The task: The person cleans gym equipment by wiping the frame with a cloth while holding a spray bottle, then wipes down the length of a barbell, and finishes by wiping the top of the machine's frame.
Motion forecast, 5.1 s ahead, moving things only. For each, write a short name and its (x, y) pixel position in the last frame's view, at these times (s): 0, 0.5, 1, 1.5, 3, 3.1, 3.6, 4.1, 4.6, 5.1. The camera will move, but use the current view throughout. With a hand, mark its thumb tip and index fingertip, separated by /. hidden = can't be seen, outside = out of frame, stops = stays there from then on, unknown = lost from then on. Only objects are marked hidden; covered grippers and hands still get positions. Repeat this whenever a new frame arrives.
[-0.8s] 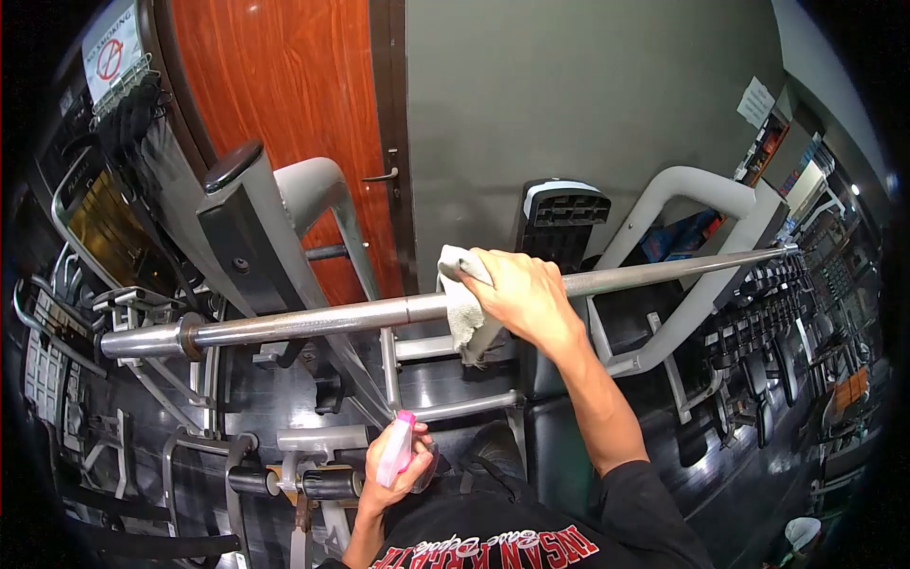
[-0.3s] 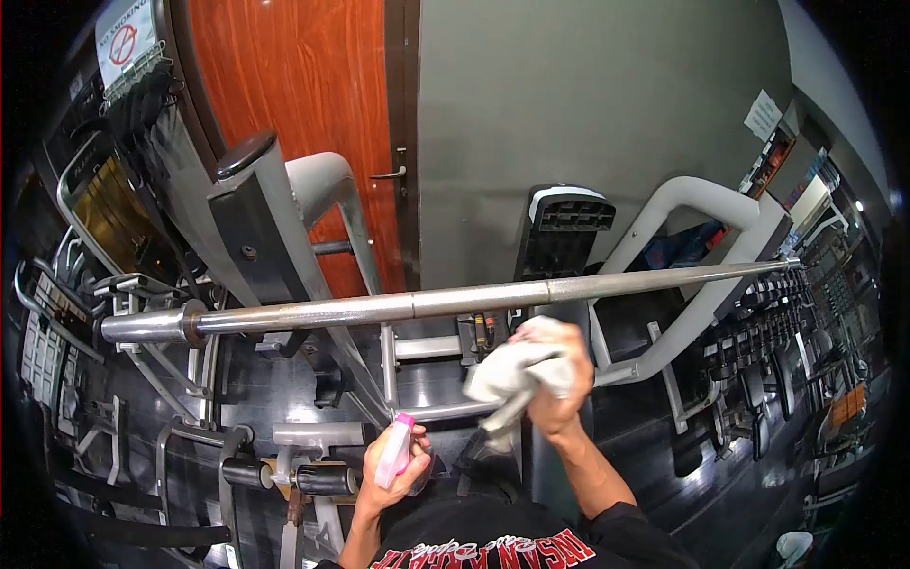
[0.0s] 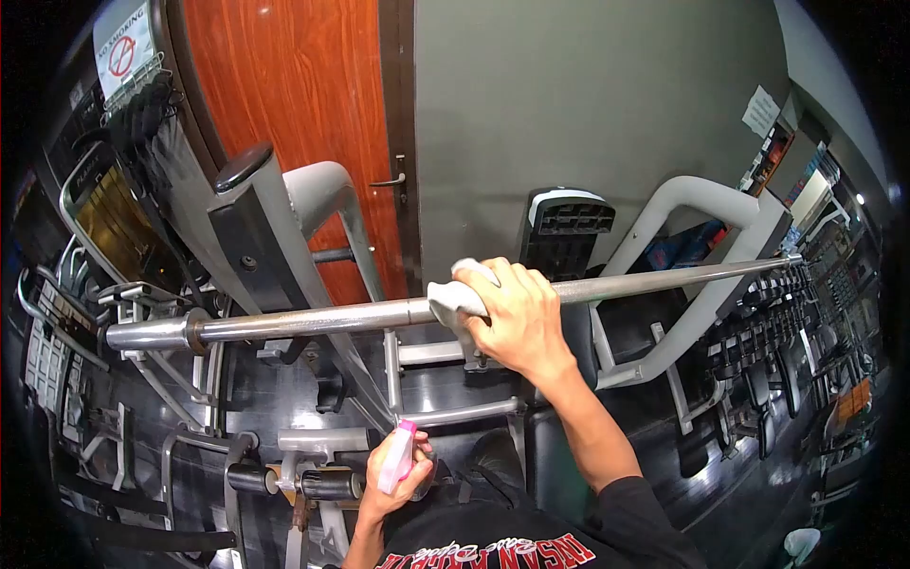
light grey cleaning cloth: (458, 299) (475, 304) (464, 296) (485, 296) (537, 115) (531, 106) (418, 159) (258, 225) (339, 190) (312, 288)
spray bottle with pink nozzle: (400, 458) (392, 471) (406, 461) (397, 468) (331, 341) (333, 338) (349, 320) (372, 340) (380, 331) (380, 336)
left hand: (429, 462)/(422, 436) (422, 472)/(411, 447) (436, 465)/(427, 439) (428, 469)/(416, 441) (368, 318)/(342, 318) (365, 314)/(339, 311) (379, 291)/(363, 296) (400, 308)/(376, 313) (409, 307)/(385, 304) (407, 307)/(387, 307)
right hand: (475, 302)/(474, 275) (482, 345)/(476, 327) (483, 304)/(483, 277) (507, 304)/(497, 275) (550, 77)/(530, 85) (543, 66)/(522, 74) (415, 115)/(400, 134) (288, 260)/(271, 260) (335, 173)/(328, 160) (332, 301)/(311, 301)

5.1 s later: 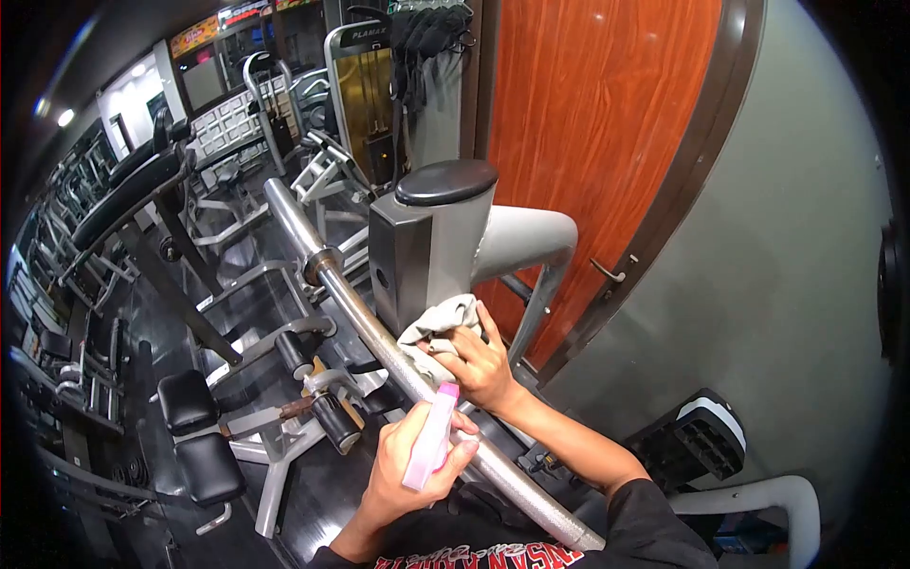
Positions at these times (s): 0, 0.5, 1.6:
light grey cleaning cloth: (438, 331) (434, 181) (434, 323)
right hand: (445, 356)/(425, 343) (467, 233)/(456, 206) (449, 356)/(420, 324)

